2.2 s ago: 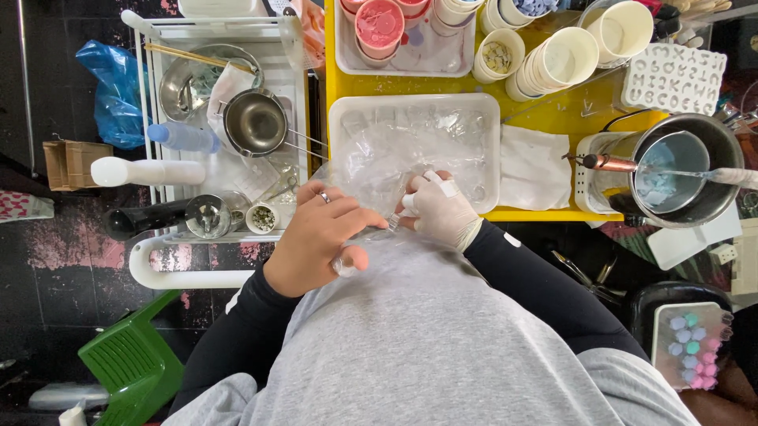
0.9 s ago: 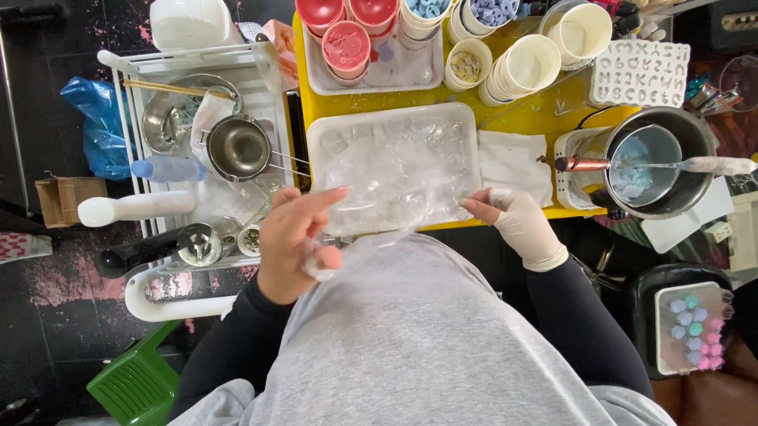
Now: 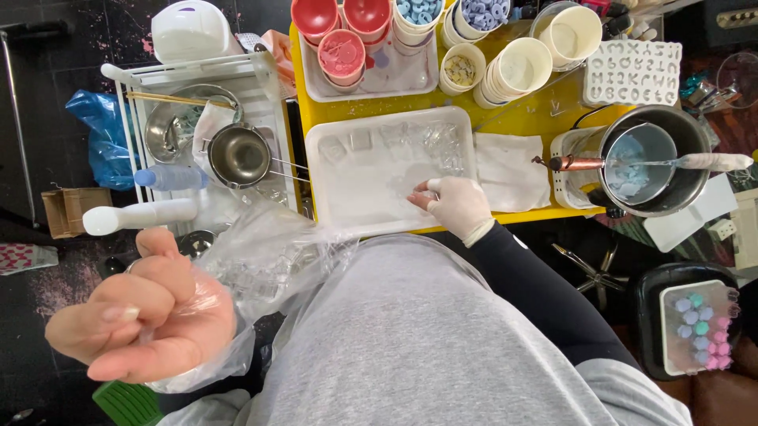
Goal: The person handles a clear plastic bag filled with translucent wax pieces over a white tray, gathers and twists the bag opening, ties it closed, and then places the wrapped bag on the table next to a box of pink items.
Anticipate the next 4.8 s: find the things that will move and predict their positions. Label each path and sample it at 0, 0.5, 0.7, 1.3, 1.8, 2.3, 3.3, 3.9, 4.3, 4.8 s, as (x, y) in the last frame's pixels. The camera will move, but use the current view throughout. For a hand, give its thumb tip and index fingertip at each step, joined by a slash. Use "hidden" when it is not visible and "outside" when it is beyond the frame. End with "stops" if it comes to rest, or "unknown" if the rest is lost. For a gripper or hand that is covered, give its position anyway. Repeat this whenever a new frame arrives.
clear plastic bag of translucent pieces: (270, 263) (301, 249) (293, 249) (282, 254) (274, 248) (312, 226) (341, 218) (338, 216) (337, 214) (333, 211)
small clear square mold: hidden hidden hidden hidden hidden hidden hidden hidden (358, 192) (302, 224)
left hand: (101, 359)/(132, 284) (111, 380)/(148, 300) (103, 374)/(141, 294) (80, 353)/(115, 295) (168, 331)/(180, 293) (223, 322)/(233, 272) (331, 280)/(327, 242) (315, 271)/(316, 235) (315, 267)/(314, 235) (367, 250)/(338, 199)
right hand: (410, 201)/(418, 195) (408, 173)/(434, 164) (437, 141)/(437, 153) (389, 207)/(378, 194) (392, 176)/(396, 170) (355, 234)/(340, 200) (383, 217)/(386, 194) (395, 203)/(379, 174) (390, 200)/(377, 180) (384, 233)/(378, 201)

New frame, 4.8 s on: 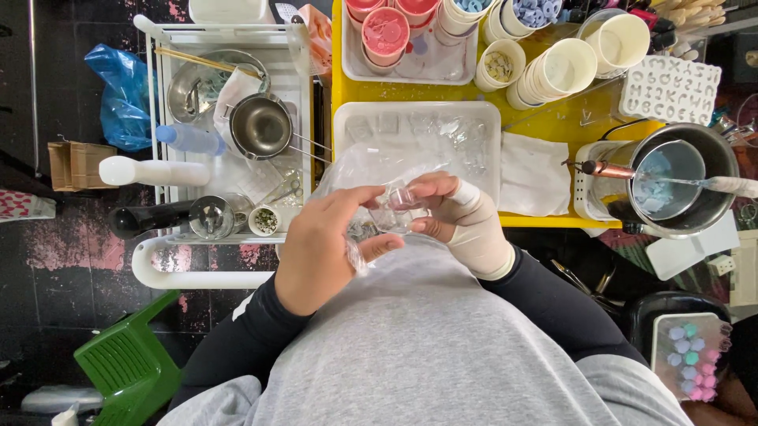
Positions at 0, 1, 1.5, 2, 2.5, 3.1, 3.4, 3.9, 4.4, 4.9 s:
clear plastic bag of translucent pieces: (373, 199) (374, 203) (319, 244) (271, 253) (281, 237) (320, 241) (350, 237) (359, 233) (364, 207) (366, 213)
small clear square mold: (403, 204) (410, 208) (451, 228) (417, 184) (412, 163) (414, 168) (414, 168) hidden hidden hidden
left hand: (402, 242)/(379, 188) (370, 266)/(353, 190) (131, 365)/(126, 258) (86, 334)/(81, 247) (118, 312)/(120, 242) (126, 365)/(144, 294) (229, 283)/(249, 209) (324, 332)/(343, 242) (362, 332)/(380, 230) (353, 319)/(363, 222)
right hand: (417, 228)/(417, 194) (386, 224)/(392, 225) (428, 262)/(425, 228) (404, 219)/(409, 201) (413, 185)/(410, 149) (474, 175)/(507, 150) (467, 187)/(496, 155) (410, 219)/(386, 214) (393, 208)/(388, 187) (395, 207)/(400, 192)

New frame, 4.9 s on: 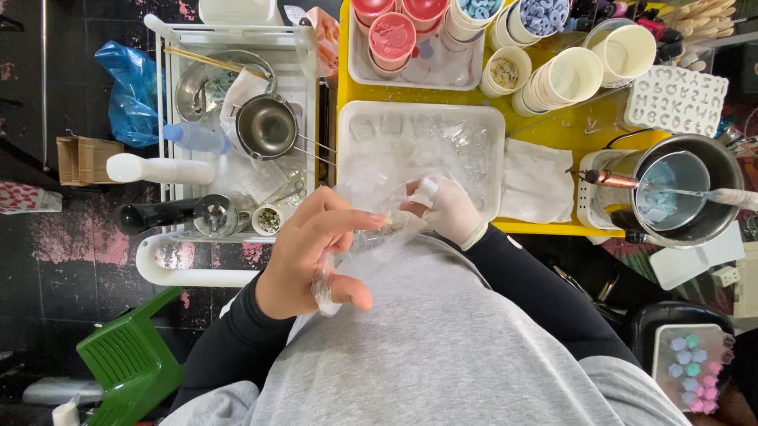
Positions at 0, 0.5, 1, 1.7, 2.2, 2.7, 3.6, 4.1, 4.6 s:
clear plastic bag of translucent pieces: (377, 213) (378, 217) (379, 215) (378, 209) (378, 210) (375, 208) (374, 213) (356, 230) (289, 247)
small clear round mold: hidden hidden hidden hidden hidden hidden (406, 184) (472, 227) (491, 205)
left hand: (366, 318)/(378, 222) (361, 312)/(370, 219) (366, 306)/(372, 216) (362, 309)/(365, 226) (360, 290)/(362, 215) (369, 287)/(371, 215) (364, 273)/(364, 208) (252, 327)/(260, 252) (93, 339)/(125, 295)
right hand: (403, 209)/(409, 194) (418, 213)/(412, 189) (391, 223)/(380, 194) (420, 184)/(404, 171) (410, 193)/(401, 185) (415, 194)/(402, 182) (410, 190)/(401, 181) (472, 246)/(475, 228) (507, 213)/(520, 204)

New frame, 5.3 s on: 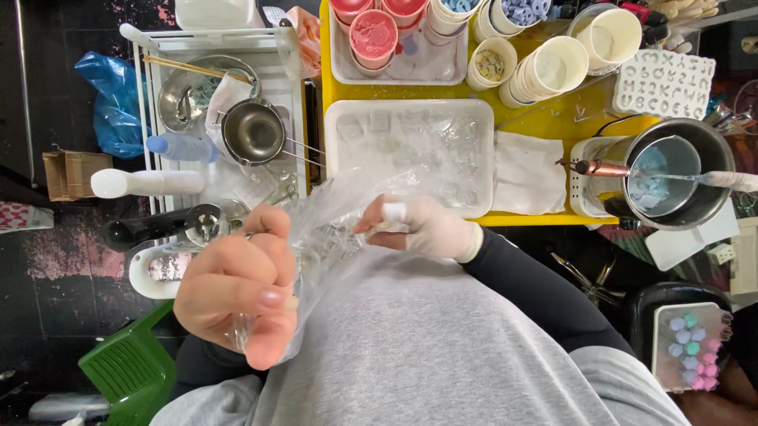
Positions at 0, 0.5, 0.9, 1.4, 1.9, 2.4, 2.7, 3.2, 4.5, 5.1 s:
clear plastic bag of translucent pieces: (326, 234) (331, 218) (345, 214) (357, 210) (357, 200) (358, 203) (353, 207) (346, 209) (331, 216) (322, 220)
left hand: (261, 367)/(269, 293) (277, 340)/(284, 276) (314, 328)/(309, 265) (328, 302)/(318, 256) (349, 259)/(339, 219) (340, 280)/(335, 226) (341, 298)/(337, 238) (325, 317)/(330, 250) (315, 392)/(313, 272) (322, 382)/(327, 252)
right hand: (374, 244)/(360, 230) (354, 204)/(339, 170) (375, 200)/(377, 190) (407, 204)/(400, 202) (374, 176)/(390, 176) (367, 202)/(360, 162) (375, 230)/(376, 198) (348, 220)/(356, 189) (369, 224)/(354, 202) (365, 242)/(346, 237)

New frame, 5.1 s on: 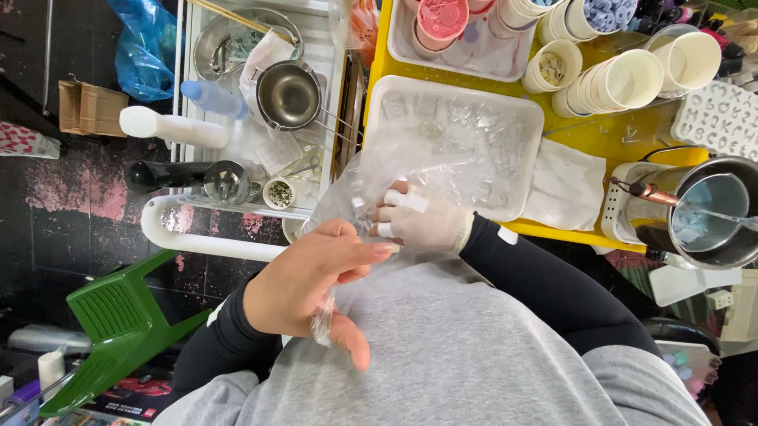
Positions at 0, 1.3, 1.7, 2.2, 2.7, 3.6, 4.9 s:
clear plastic bag of translucent pieces: (361, 211) (378, 212) (378, 214) (354, 246) (310, 249) (336, 248) (357, 236)
small clear plastic mold: hidden hidden (417, 208) (483, 210) (491, 201) stops
left hand: (355, 379)/(386, 249) (348, 364)/(355, 231) (353, 365)/(357, 231) (227, 397)/(203, 313) (131, 349)/(163, 317) (158, 327)/(149, 258) (181, 337)/(185, 283)
right hand: (389, 238)/(372, 229) (421, 199)/(422, 199) (428, 213)/(422, 198) (501, 213)/(505, 214) (508, 221)/(514, 223) (502, 204)/(510, 202) (440, 234)/(454, 198)

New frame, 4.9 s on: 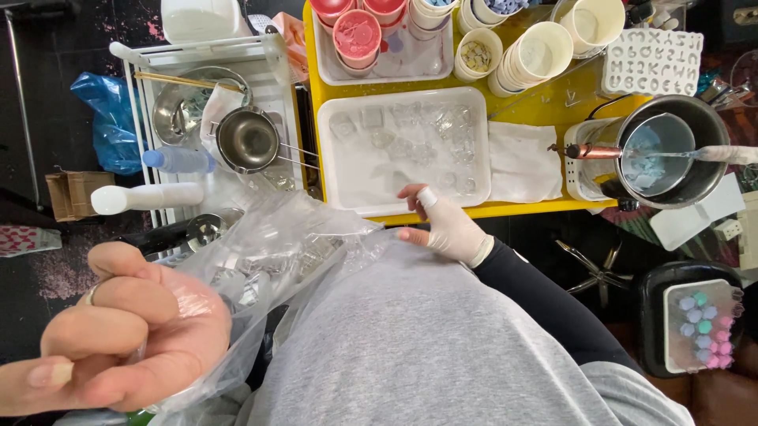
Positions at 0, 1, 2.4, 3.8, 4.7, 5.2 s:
clear plastic bag of translucent pieces: (275, 258) (344, 275) (657, 317) outside (691, 93) (652, 112)
left hand: (97, 390)/(106, 341) outside (650, 358)/(722, 325) (611, 218)/(607, 201) (628, 203)/(620, 191) (631, 202)/(623, 185)
right hand: (398, 234)/(404, 196) (457, 213)/(448, 201) (665, 307)/(655, 279) outside (747, 85)/(754, 81) (677, 109)/(678, 102)

